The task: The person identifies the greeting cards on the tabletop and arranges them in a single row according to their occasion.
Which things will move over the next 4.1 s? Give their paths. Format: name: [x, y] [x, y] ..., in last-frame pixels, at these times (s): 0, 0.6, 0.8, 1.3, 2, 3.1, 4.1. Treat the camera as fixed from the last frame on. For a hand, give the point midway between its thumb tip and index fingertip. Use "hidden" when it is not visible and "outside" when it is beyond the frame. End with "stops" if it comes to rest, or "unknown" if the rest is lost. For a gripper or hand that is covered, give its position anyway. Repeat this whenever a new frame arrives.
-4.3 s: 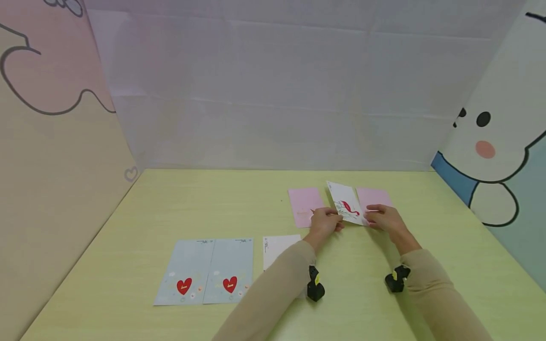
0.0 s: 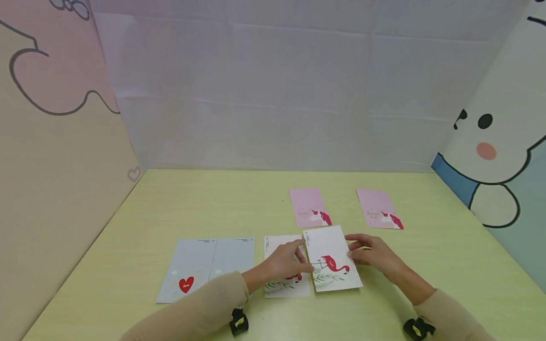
left hand: [308, 255] [307, 256] [307, 256] [308, 254] [307, 253] [292, 203] [293, 205]
right hand: [346, 245] [344, 249] [344, 250] [344, 251] [341, 252] [344, 204] [338, 201]

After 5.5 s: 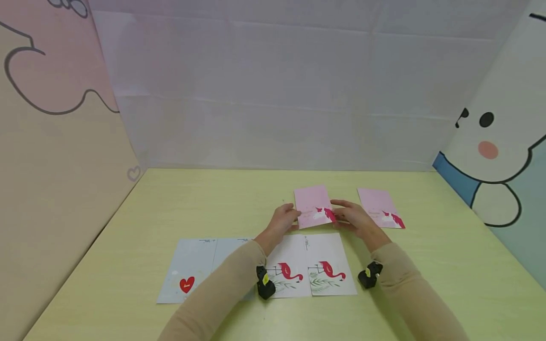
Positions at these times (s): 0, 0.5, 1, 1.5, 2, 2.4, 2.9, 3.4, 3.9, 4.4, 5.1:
pink unicorn greeting card: hidden [318, 207] [327, 211] [339, 216] [353, 226] [363, 233] [375, 244] [381, 256] [381, 260] [380, 262] [378, 263]

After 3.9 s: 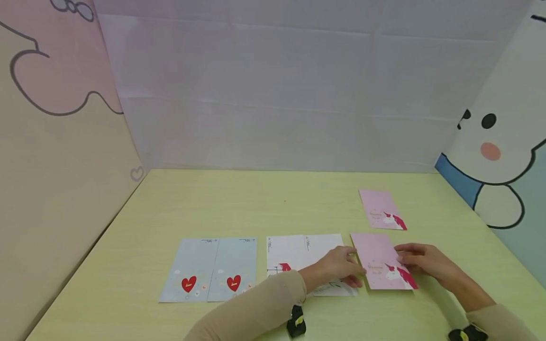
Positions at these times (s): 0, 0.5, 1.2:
left hand: [361, 262] [360, 264] [365, 239]
right hand: [395, 254] [394, 255] [405, 234]

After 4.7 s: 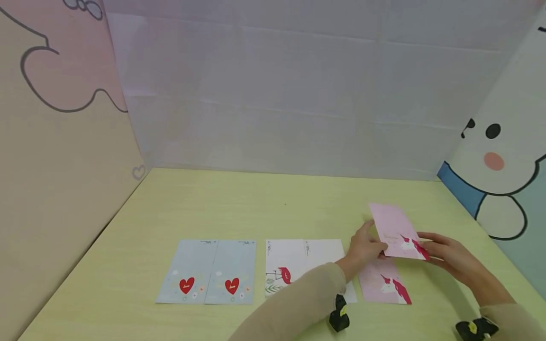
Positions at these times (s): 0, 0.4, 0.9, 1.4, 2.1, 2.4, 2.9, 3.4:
pink unicorn greeting card: [398, 231] [414, 248] [424, 262] [424, 271] [423, 272] [422, 273] [422, 274] [418, 274]
left hand: [380, 233] [394, 248] [404, 262] [407, 283] [407, 281] stops
right hand: [416, 238] [427, 242] [437, 250] [435, 259] [434, 260] stops

